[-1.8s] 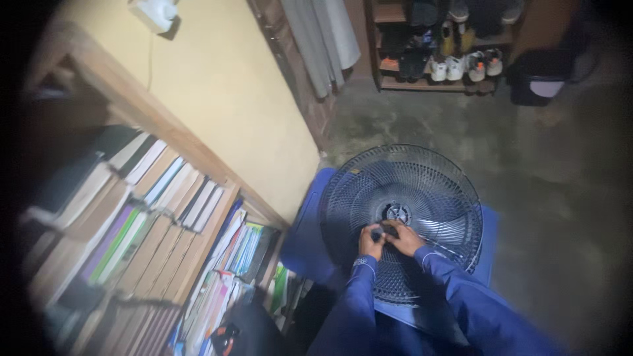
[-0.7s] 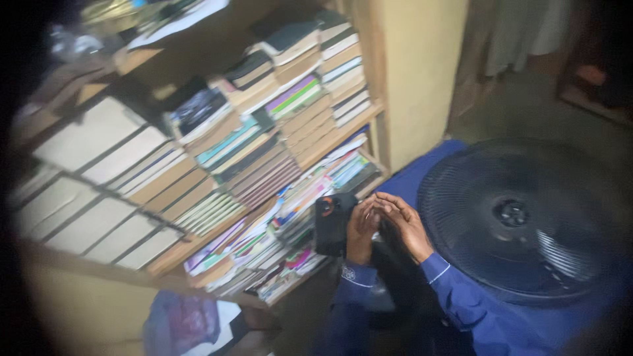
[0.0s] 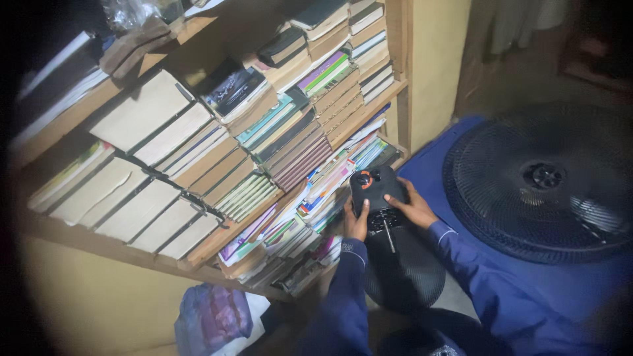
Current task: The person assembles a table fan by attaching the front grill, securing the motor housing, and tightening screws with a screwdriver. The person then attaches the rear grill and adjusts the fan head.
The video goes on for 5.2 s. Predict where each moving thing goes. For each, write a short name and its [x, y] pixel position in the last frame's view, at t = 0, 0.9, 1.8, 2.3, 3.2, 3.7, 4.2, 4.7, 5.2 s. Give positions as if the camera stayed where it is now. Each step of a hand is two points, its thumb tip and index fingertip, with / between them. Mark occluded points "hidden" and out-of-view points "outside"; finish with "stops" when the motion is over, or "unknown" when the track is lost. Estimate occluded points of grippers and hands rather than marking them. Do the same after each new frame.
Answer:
black fan motor housing with orange dial mark: [377, 192] [378, 199] [385, 205] [382, 204] [386, 206] [391, 213] [395, 219] [396, 225] [393, 217]
left hand: [368, 200]/[352, 194] [361, 205]/[355, 203] [354, 233]/[363, 232] [367, 232]/[379, 227] [364, 215]/[386, 215] [361, 219]/[376, 218] [374, 226]/[355, 215] [379, 216]/[364, 207] [373, 192]/[368, 186]
right hand: [386, 197]/[397, 177] [385, 207]/[402, 185] [407, 183]/[414, 172] [400, 175]/[391, 187] [414, 193]/[407, 193] [419, 207]/[418, 199] [415, 185]/[405, 181] [406, 192]/[398, 193] [418, 202]/[413, 200]

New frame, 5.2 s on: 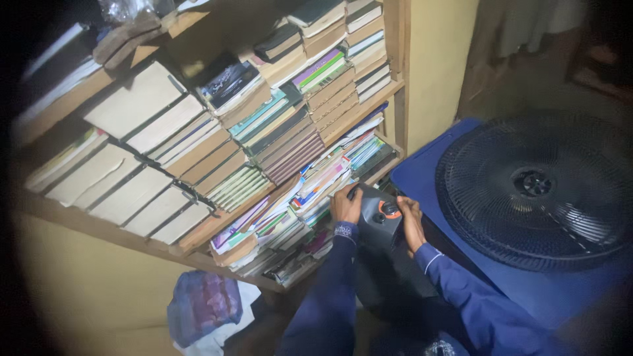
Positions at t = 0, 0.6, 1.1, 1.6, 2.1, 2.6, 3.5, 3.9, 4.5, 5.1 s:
black fan motor housing with orange dial mark: [378, 216] [382, 230] [384, 225] [382, 221] [383, 220] [382, 225] [382, 222] [377, 222] [375, 221] [380, 217]
small black control knob: [390, 209] [390, 209] [390, 209] [390, 209] [390, 209] [390, 209] [376, 269] [360, 276] [375, 280] [411, 268]
left hand: [359, 190]/[355, 184] [374, 197]/[375, 188] [358, 229]/[337, 222] [355, 217]/[354, 214] [356, 214]/[357, 212] [360, 222]/[352, 211] [383, 242]/[376, 232] [379, 240]/[372, 232] [372, 236]/[364, 229] [374, 230]/[366, 223]
right hand: [401, 202]/[398, 200] [411, 225]/[412, 224] [404, 199]/[396, 193] [400, 201]/[397, 190] [399, 202]/[403, 191] [400, 217]/[403, 211] [397, 240]/[393, 229] [397, 237]/[392, 230] [385, 238]/[390, 221] [390, 234]/[391, 218]

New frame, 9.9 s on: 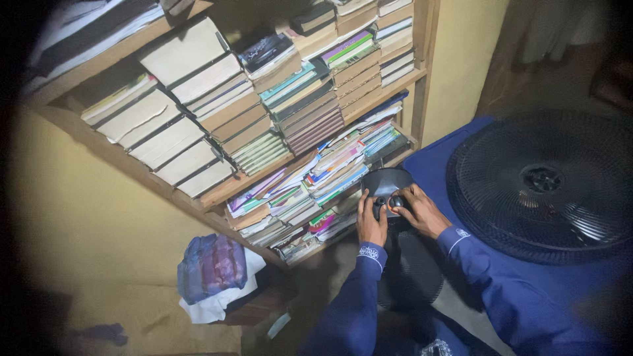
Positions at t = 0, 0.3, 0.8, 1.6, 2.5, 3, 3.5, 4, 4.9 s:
right hand: [397, 209]/[397, 193] [396, 209]/[396, 193] [398, 204]/[398, 191] [404, 203]/[399, 188] [407, 205]/[398, 193] [408, 201]/[399, 190] [407, 205]/[402, 194] [410, 197]/[407, 192] [390, 205]/[400, 197]

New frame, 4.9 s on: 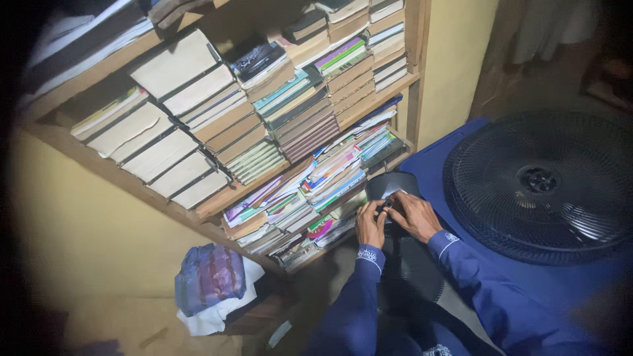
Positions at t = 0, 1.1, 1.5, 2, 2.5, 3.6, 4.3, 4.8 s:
black fan motor housing with orange dial mark: [393, 199] [392, 199] [391, 201] [404, 204] stops
small black control knob: [390, 206] [389, 204] [389, 209] [418, 205] [479, 217] [535, 251] [541, 255] [543, 257]
left hand: [386, 212]/[384, 203] [387, 220]/[382, 207] [387, 218]/[382, 208] [424, 211]/[413, 201] [484, 225]/[479, 206] [553, 242]/[557, 240] [552, 254]/[540, 248] [551, 254]/[545, 249]
right hand: [387, 210]/[396, 202] [387, 211]/[393, 206] [389, 211]/[394, 208] [425, 204]/[423, 197] [480, 221]/[487, 212] [525, 251]/[530, 244] [542, 250]/[550, 249] [539, 251]/[548, 247]

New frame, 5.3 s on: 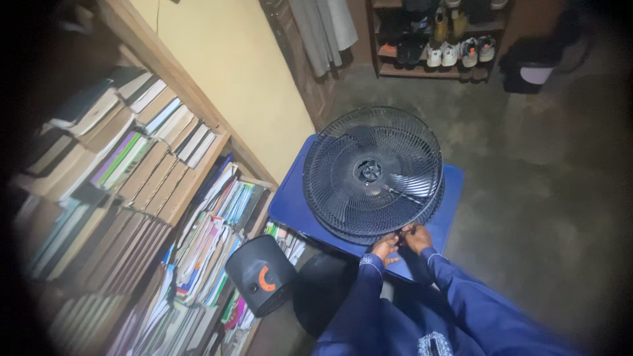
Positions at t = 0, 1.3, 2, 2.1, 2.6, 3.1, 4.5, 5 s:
black fan motor housing with orange dial mark: [262, 275] [260, 272] [276, 266] [273, 270] [267, 267] [275, 270] [275, 256] [269, 249]
left hand: [402, 233]/[400, 229] [253, 258]/[239, 247] [238, 276]/[256, 264] [235, 277]/[257, 264] [237, 285]/[247, 273] [262, 292]/[259, 286] [205, 302]/[225, 281] [225, 314]/[230, 296]
right hand: [399, 230]/[402, 227] [289, 238]/[288, 235] [277, 249]/[284, 248] [272, 251]/[279, 249] [261, 233]/[265, 241] [257, 229]/[260, 249] [283, 229]/[278, 239] [285, 211]/[273, 235]

